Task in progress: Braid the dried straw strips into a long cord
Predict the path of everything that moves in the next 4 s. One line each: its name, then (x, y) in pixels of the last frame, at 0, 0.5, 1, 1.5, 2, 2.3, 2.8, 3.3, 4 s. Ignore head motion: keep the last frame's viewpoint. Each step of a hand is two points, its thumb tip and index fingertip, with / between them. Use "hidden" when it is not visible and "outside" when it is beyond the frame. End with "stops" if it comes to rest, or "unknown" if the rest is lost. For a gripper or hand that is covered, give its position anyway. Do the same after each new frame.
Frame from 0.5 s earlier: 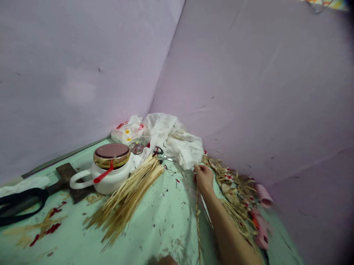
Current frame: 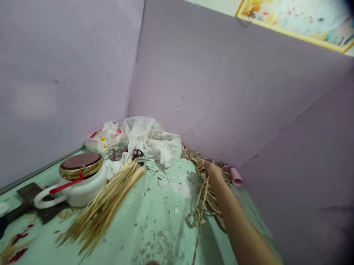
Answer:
braided straw cord: (201, 212) (179, 207) (176, 178) (192, 188) (181, 185) (180, 186) (181, 185) (181, 179) (181, 173)
right hand: (203, 161)/(201, 163) (217, 163)/(218, 162) (186, 188)/(186, 195) (196, 178)/(194, 185) (186, 186)/(187, 187) (187, 185)/(183, 190) (188, 186)/(189, 189) (184, 167)/(182, 169) (185, 177)/(182, 179)

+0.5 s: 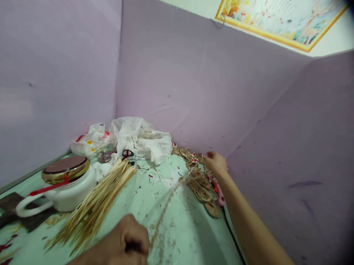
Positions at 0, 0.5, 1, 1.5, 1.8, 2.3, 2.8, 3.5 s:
braided straw cord: (169, 200) (162, 173) (180, 182) (170, 180) (169, 181) (171, 180) (172, 175) (172, 170)
left hand: (144, 264)/outside (138, 179)/(134, 188) (171, 194)/(168, 195) (165, 173)/(164, 177) (162, 172)/(161, 176) (166, 181)/(163, 184) (167, 168)/(166, 168) (169, 171)/(168, 172)
right hand: (204, 156)/(206, 156) (172, 181)/(174, 188) (183, 172)/(182, 179) (173, 180)/(175, 180) (174, 179)/(172, 184) (177, 180)/(178, 182) (174, 163)/(173, 165) (176, 172)/(173, 175)

